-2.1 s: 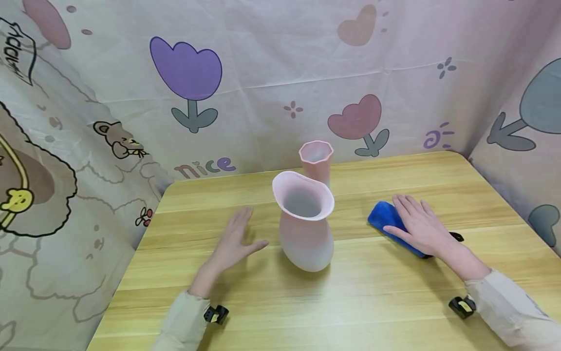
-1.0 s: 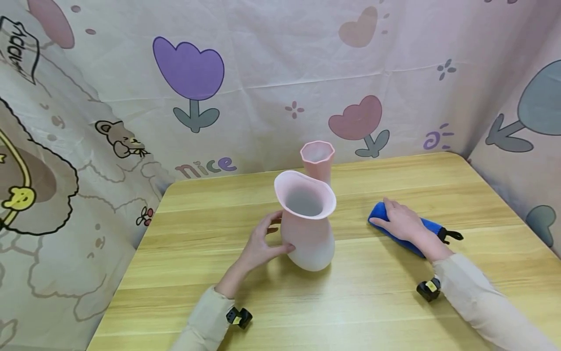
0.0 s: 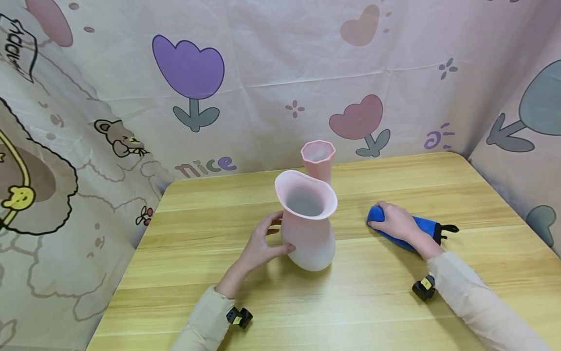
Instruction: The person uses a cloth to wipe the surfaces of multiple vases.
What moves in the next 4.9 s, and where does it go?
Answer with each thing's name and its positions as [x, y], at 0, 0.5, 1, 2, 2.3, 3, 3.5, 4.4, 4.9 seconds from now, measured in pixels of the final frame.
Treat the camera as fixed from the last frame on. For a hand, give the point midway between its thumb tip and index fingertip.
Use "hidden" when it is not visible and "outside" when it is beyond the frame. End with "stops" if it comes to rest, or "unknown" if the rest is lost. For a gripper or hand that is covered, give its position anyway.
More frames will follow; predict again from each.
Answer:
blue cleaning cloth: [402, 227] [387, 228] [363, 226] [344, 230] [349, 223] [341, 234] [351, 252] [366, 264] [361, 258]
right hand: [369, 215] [367, 205] [350, 202] [327, 211] [335, 207] [323, 222] [330, 243] [326, 255] [333, 244]

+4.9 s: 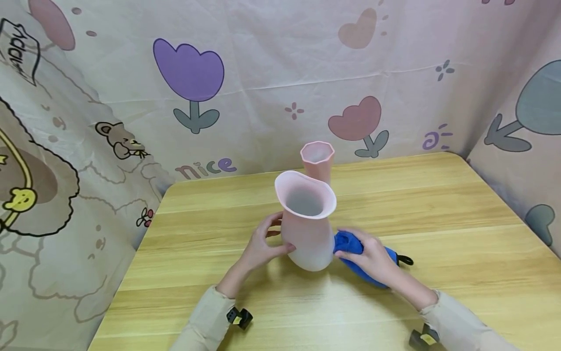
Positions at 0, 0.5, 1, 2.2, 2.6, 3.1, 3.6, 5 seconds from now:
blue cleaning cloth: [360, 257] [345, 236] [346, 224] [348, 244] [354, 251] [362, 258] [366, 262] [350, 222]
right hand: [332, 243] [327, 223] [331, 206] [329, 231] [330, 238] [330, 245] [328, 250] [335, 202]

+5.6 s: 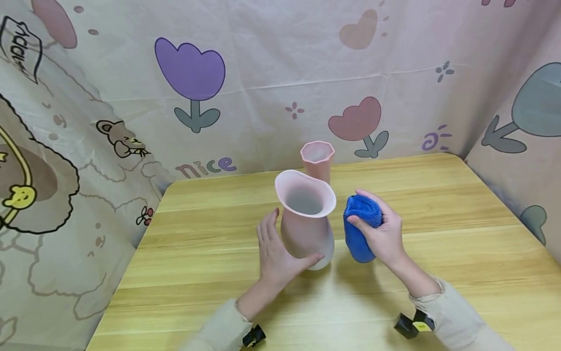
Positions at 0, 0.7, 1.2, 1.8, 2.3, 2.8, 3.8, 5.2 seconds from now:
large pink and white vase with flared rim: [307, 223] [303, 221] [298, 217] stops
blue cleaning cloth: [361, 226] [362, 228] [362, 234] [357, 237] [346, 218] [332, 212] [331, 224] [352, 261]
left hand: [295, 232] [292, 227] [285, 224] [285, 224] [281, 227] [282, 233] stops
right hand: [348, 203] [349, 206] [348, 213] [343, 217] [330, 199] [318, 193] [315, 209] [318, 244]

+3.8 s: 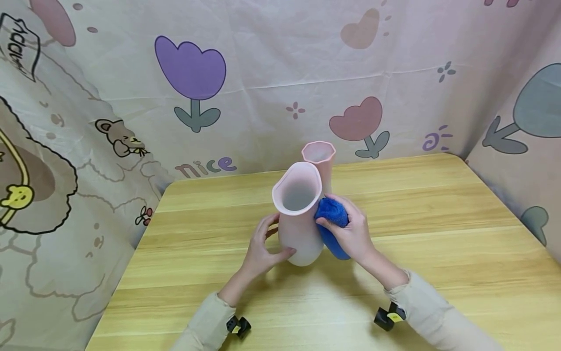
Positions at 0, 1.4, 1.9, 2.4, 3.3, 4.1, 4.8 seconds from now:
blue cleaning cloth: [333, 225] [353, 262] [353, 261] [336, 242] [340, 205] [328, 219] [337, 244]
right hand: [317, 209] [319, 245] [322, 242] [318, 228] [329, 187] [314, 209] [318, 233]

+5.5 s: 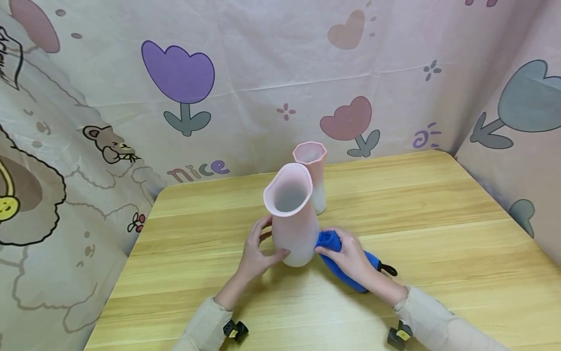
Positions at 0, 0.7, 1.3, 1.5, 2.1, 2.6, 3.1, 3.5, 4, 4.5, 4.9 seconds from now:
blue cleaning cloth: [344, 260] [344, 260] [325, 228] [323, 219] [332, 209] [346, 220] [350, 227] [351, 230] [348, 232] [351, 218] [332, 205]
left hand: [276, 235] [276, 234] [275, 235] [276, 234] [275, 235] [282, 229] [286, 229] [286, 231] [278, 229] [275, 229] [273, 232]
right hand: [314, 242] [314, 239] [308, 212] [306, 202] [319, 189] [333, 200] [337, 207] [338, 210] [334, 213] [338, 199] [320, 189]

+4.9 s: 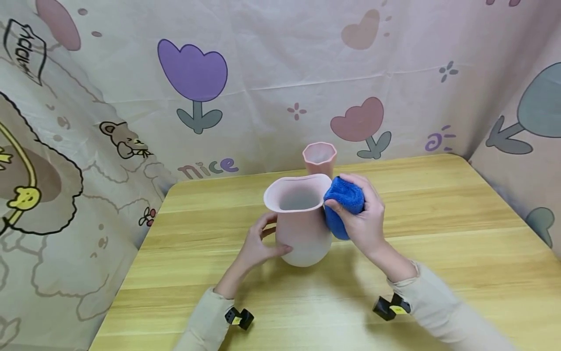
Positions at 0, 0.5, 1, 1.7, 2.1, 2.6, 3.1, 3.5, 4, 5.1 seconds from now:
blue cleaning cloth: [342, 206] [338, 213] [335, 229] [358, 264] [358, 264] [342, 242] [338, 223] [344, 212] [338, 217] [346, 253]
right hand: [330, 190] [327, 200] [319, 220] [325, 248] [326, 248] [325, 228] [322, 203] [333, 195] [327, 202] [326, 238]

